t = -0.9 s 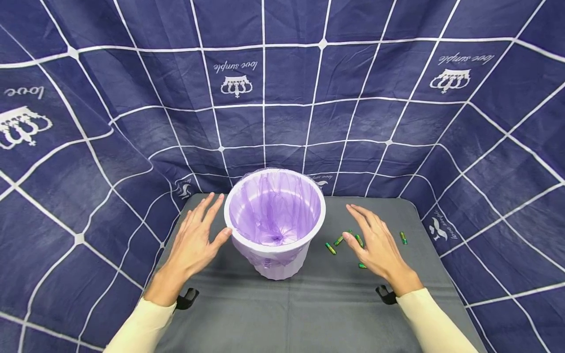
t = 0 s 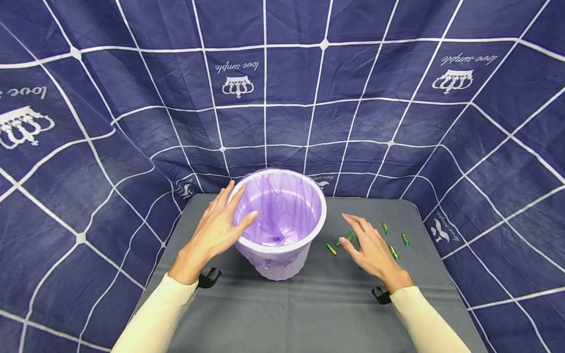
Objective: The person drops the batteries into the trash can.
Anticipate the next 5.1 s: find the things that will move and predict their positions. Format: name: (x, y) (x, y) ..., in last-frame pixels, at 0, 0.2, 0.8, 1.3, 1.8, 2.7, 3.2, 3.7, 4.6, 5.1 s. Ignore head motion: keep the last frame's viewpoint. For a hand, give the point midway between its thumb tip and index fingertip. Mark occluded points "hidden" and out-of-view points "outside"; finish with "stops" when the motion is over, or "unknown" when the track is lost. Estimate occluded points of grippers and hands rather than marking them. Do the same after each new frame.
green and gold battery: (332, 249) (332, 249) (332, 249) (332, 249) (330, 249) (331, 250) (332, 241) (333, 225) (330, 184) (302, 174)
right hand: (340, 230) (339, 234) (333, 247) (329, 250) (328, 252) (327, 254) (328, 244) (330, 228) (326, 186) (296, 176)

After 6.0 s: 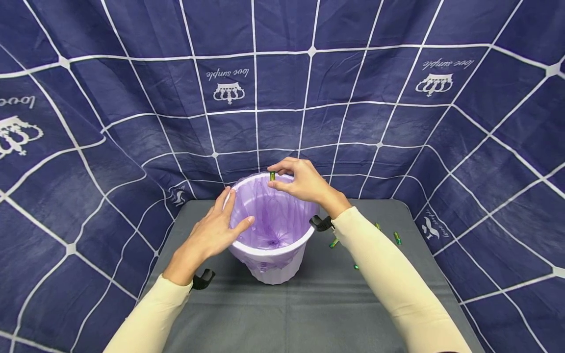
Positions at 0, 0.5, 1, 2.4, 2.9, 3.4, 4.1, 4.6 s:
green and gold battery: (273, 176) (279, 244) stops
right hand: (265, 178) (269, 179) (280, 180) (342, 218) (357, 247) (356, 269) stops

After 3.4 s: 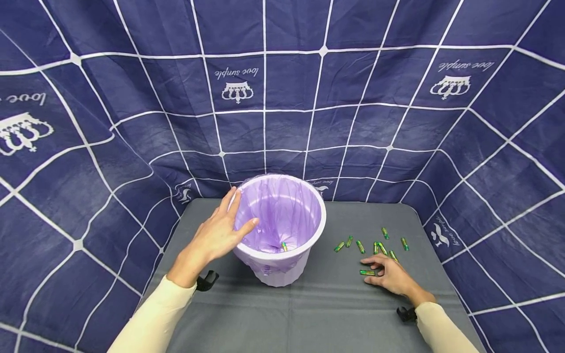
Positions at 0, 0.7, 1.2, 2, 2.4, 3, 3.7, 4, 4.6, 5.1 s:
green and gold battery: (367, 273) (366, 273) (365, 269) (358, 251) (353, 239) (348, 218) (339, 190) (321, 183) (294, 175) (282, 173)
right hand: (362, 274) (363, 279) (362, 274) (354, 255) (350, 243) (345, 222) (335, 193) (316, 187) (287, 176) (274, 175)

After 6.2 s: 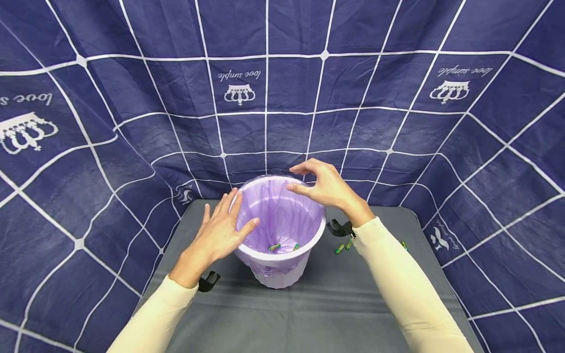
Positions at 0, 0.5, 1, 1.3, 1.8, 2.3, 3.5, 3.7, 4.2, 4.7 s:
right hand: (286, 180) (303, 184) (321, 193) (330, 202) (337, 220) (337, 236) (335, 252) stops

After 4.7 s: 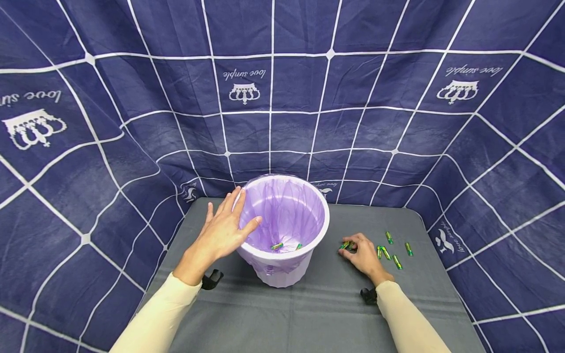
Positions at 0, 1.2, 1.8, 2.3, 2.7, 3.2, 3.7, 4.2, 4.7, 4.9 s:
green and gold battery: (344, 245) (340, 217) (338, 201) (331, 184) (322, 178) (299, 175) (290, 177) (287, 248) stops
right hand: (340, 248) (336, 219) (332, 203) (325, 186) (315, 180) (292, 176) (282, 178) (285, 182) (298, 184) (303, 185)

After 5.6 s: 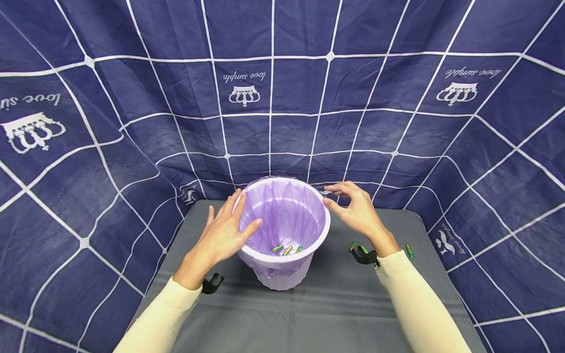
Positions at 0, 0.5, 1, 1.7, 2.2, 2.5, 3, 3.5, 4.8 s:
green and gold battery: (353, 246) (353, 246) (353, 246) (353, 246) (353, 246) (353, 246) (351, 247) (352, 247) (350, 234)
right hand: (323, 196) (336, 203) (344, 215) (350, 231) (349, 242) (349, 246) (349, 249) (351, 250) (349, 235)

